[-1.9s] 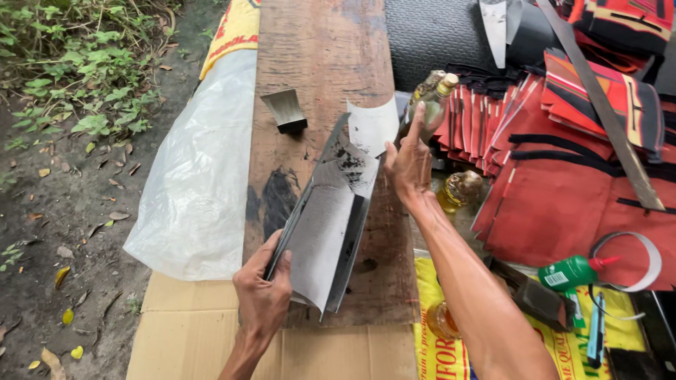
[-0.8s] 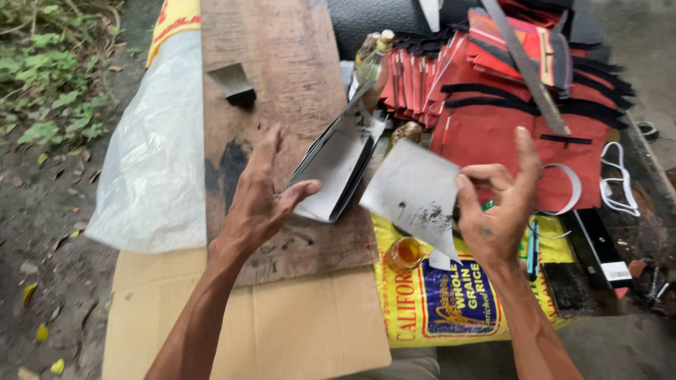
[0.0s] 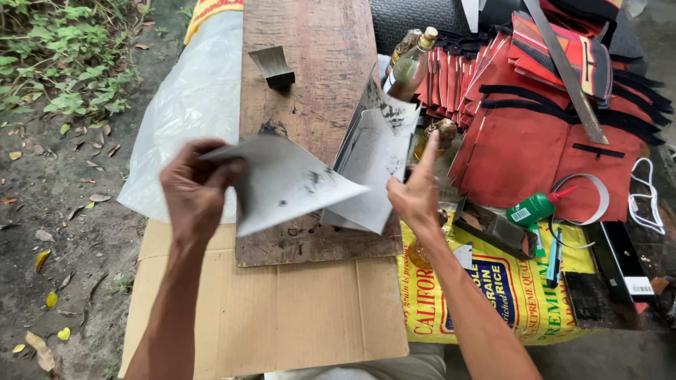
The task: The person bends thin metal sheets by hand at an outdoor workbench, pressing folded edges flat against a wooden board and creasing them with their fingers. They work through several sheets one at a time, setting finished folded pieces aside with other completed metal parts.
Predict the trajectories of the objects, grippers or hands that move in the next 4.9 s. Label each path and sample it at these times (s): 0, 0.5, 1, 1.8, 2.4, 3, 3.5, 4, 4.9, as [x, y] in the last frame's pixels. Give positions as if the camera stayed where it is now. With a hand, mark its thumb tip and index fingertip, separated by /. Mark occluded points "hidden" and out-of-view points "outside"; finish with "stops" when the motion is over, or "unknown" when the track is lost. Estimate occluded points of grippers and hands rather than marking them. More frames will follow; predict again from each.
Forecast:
small grey sheet piece with black specks: [287, 183] [353, 190] [363, 223] [370, 227] [368, 227] [369, 229] [367, 227] [367, 226] [375, 225]
stack of long grey sheets: [372, 158] [552, 123] [521, 159] stops
left hand: [238, 163]/[227, 145] [322, 181]/[320, 187] [335, 242]/[349, 194] [354, 261]/[352, 190] [348, 262]/[351, 191] [347, 264]/[352, 191] [343, 263]/[351, 190] [359, 269]/[355, 198] [361, 267]/[367, 203]
right hand: [398, 181]/[445, 134] [562, 149]/[640, 110] [541, 173]/[592, 137] [397, 285]/[397, 245] [461, 276]/[434, 253] [470, 288]/[451, 256] [407, 288]/[416, 238] [398, 297]/[410, 249] [374, 311]/[390, 257]

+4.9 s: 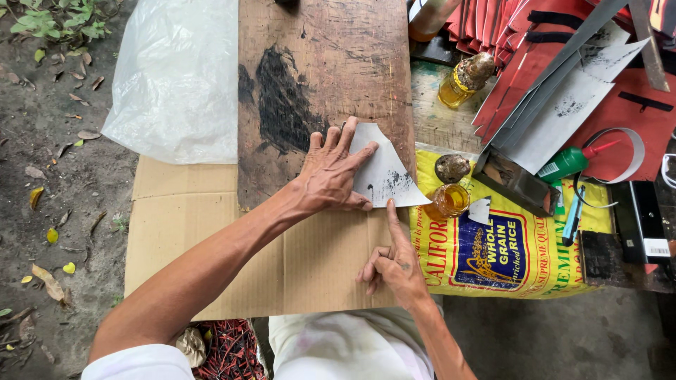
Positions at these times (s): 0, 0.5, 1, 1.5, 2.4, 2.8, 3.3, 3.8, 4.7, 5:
small grey sheet piece with black specks: [380, 171] [382, 171] [381, 176] [351, 159] [371, 171] [363, 158] [364, 170] [364, 168] [373, 173] [376, 180]
left hand: [364, 214]/[374, 146] [357, 194]/[375, 142] [371, 133]/[382, 130] [325, 163]/[340, 148] [340, 187]/[369, 154] [351, 189]/[353, 147] [348, 200]/[346, 160] [349, 199]/[348, 161] [334, 173]/[370, 157] [347, 165]/[383, 162]
right hand: [375, 259]/[395, 205] [372, 269]/[371, 204] [361, 264]/[351, 203] [481, 227]/[457, 199] [482, 239]/[467, 203] [455, 246]/[456, 214] [383, 262]/[402, 205] [378, 263]/[384, 203] [483, 231]/[455, 201] [478, 219]/[452, 202]

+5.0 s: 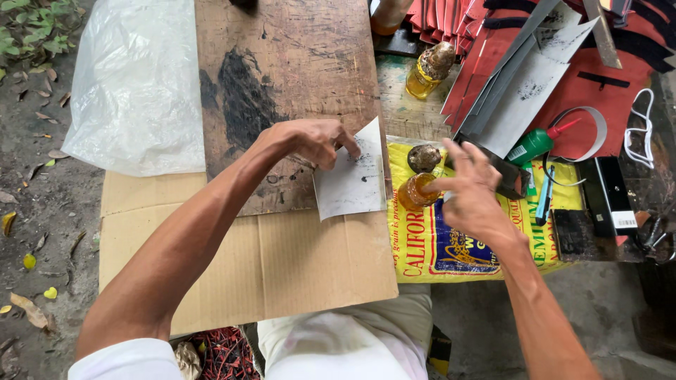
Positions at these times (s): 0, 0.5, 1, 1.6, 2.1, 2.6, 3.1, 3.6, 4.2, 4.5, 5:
right hand: [455, 206]/[429, 191] [453, 225]/[439, 175] [444, 237]/[433, 183] [479, 236]/[455, 228] [370, 250]/[387, 191] [364, 249]/[389, 192] [339, 269]/[337, 200] [370, 245]/[388, 189] [340, 253]/[337, 189] [337, 255]/[312, 199] [349, 248]/[325, 196]

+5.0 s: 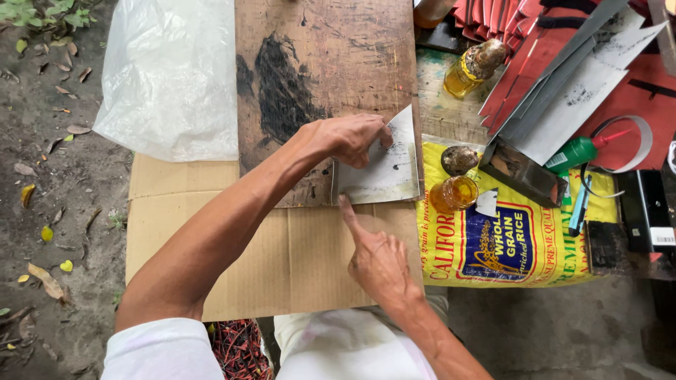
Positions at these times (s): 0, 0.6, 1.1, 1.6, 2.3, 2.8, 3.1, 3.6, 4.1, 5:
left hand: [355, 160]/[384, 142] [354, 163]/[383, 143] [355, 162]/[384, 141] [355, 161]/[384, 143] [356, 162]/[382, 142] [354, 160]/[382, 141] [355, 158]/[381, 142] [355, 158]/[404, 140] [353, 166]/[399, 144] [353, 165]/[399, 143]
right hand: [373, 248]/[353, 193] [415, 244]/[407, 187] [397, 239]/[397, 183] [372, 243]/[364, 190] [383, 237]/[381, 182] [349, 249]/[336, 192] [400, 247]/[386, 190] [444, 231]/[427, 199] [475, 215]/[452, 197] [401, 262]/[403, 196]

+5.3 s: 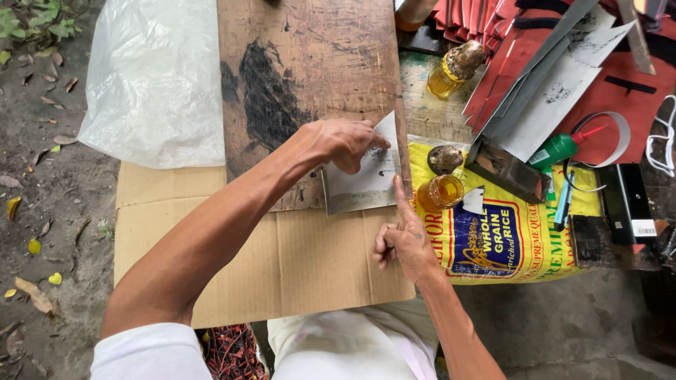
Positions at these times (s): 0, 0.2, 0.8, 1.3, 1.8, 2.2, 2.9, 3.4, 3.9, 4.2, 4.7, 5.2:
right hand: [385, 236]/[402, 180] [376, 242]/[387, 184] [382, 241]/[391, 183] [381, 244]/[390, 182] [370, 247]/[360, 191] [401, 231]/[400, 176] [374, 245]/[369, 188] [350, 264]/[329, 209] [466, 227]/[450, 203] [467, 219]/[442, 194] [482, 223]/[462, 193] [391, 261]/[390, 195]

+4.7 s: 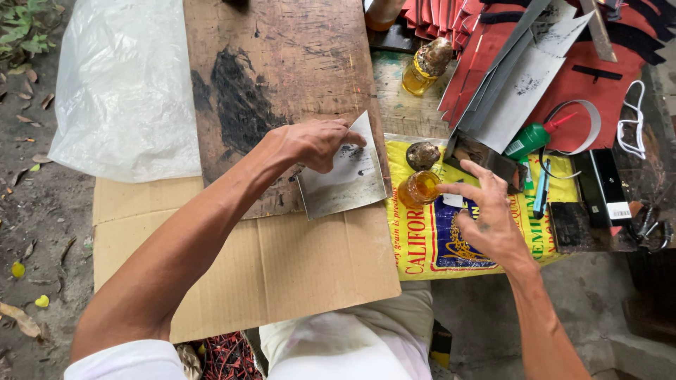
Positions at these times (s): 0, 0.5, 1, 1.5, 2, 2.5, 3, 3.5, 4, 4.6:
right hand: [464, 216]/[442, 188] [376, 260]/[371, 194] [362, 230]/[366, 173] [366, 231]/[362, 169] [374, 228]/[367, 173] [341, 237]/[329, 183] [350, 231]/[341, 180] [338, 234]/[321, 181] [329, 235]/[303, 181] [385, 243]/[380, 185]

